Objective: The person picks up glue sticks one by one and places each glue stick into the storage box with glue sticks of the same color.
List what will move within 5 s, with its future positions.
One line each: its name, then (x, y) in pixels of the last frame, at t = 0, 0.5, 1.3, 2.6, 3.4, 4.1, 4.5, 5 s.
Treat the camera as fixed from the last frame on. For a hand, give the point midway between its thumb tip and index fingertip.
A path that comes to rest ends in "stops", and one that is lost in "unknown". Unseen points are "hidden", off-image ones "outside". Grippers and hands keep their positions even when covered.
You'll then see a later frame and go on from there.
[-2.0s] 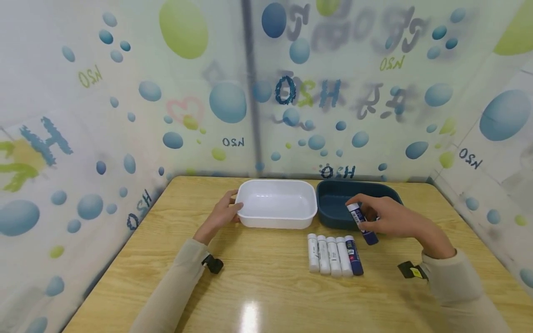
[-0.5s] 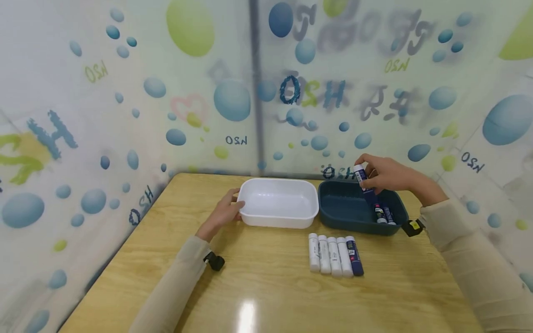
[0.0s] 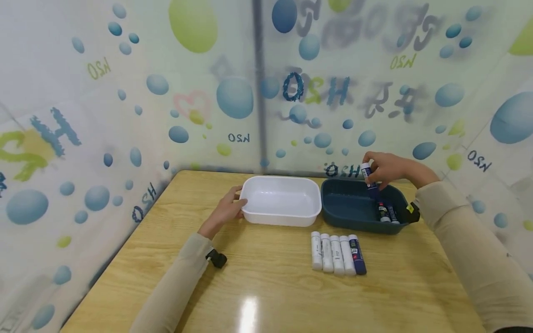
dark blue glue stick: (371, 180) (372, 187) (373, 202) (374, 208) stops
right hand: (358, 174) (362, 182) (364, 194) (366, 201) (366, 201) (363, 191) (363, 203) (359, 221)

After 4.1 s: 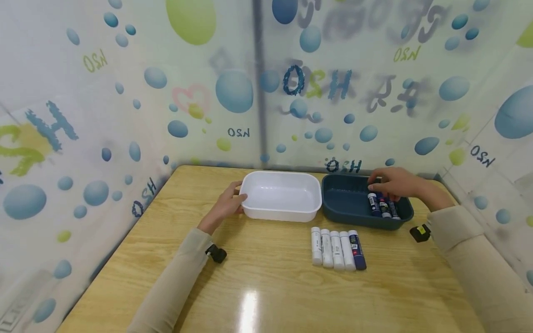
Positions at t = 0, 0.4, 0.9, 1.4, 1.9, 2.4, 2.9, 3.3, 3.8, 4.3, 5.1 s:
dark blue glue stick: (357, 250) (357, 250) (357, 250) (357, 250) (357, 250) (357, 250) (357, 250) (357, 250) (362, 252) (365, 252) (368, 251)
right hand: (364, 187) (364, 199) (359, 217) (351, 232) (350, 238) (348, 241) (346, 240) (346, 242) (350, 243) stops

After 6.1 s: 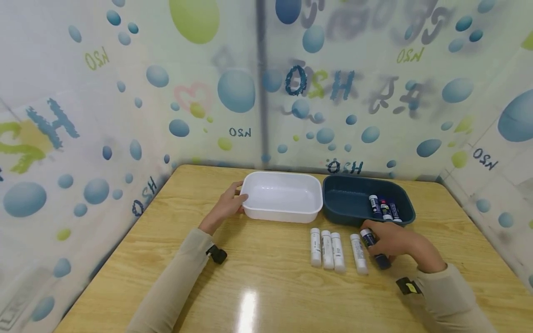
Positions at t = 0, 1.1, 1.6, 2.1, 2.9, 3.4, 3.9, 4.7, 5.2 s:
dark blue glue stick: (376, 249) (377, 231) (377, 214) (378, 198) (373, 179) (371, 175) (369, 182) (366, 199) (367, 201)
right hand: (361, 244) (361, 224) (361, 206) (363, 189) (360, 173) (360, 170) (361, 174) (357, 193) (359, 194)

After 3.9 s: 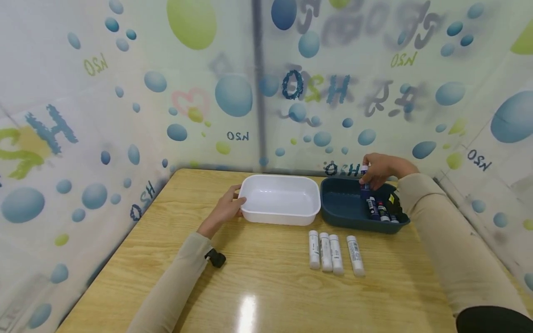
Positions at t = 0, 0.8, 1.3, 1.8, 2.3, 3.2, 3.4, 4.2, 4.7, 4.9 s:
dark blue glue stick: (366, 183) (363, 200) (363, 202) stops
right hand: (358, 176) (354, 194) (356, 196) (357, 197) (356, 199) (357, 192) (355, 191) (355, 209) (347, 229) (346, 233)

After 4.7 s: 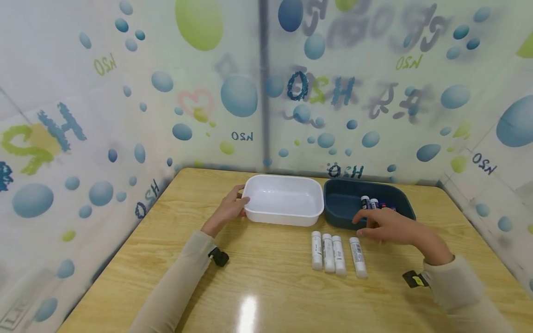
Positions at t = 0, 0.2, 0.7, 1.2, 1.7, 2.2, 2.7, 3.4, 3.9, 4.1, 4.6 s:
right hand: (350, 230) (349, 234) (347, 239) (344, 241) (342, 244) (344, 246) (343, 247) (345, 252) (346, 250) stops

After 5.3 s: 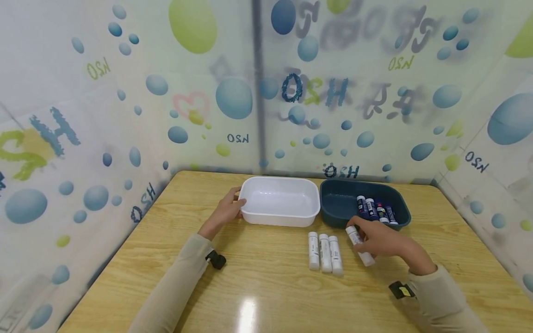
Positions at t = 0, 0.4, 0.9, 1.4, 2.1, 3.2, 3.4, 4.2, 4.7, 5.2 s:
white glue stick: (360, 246) (361, 242) (359, 239) (363, 234) (370, 215) (369, 181) (368, 176) (362, 177) (355, 188) (355, 195)
right hand: (346, 240) (348, 236) (347, 232) (352, 225) (357, 208) (357, 175) (356, 170) (353, 172) (345, 183) (346, 189)

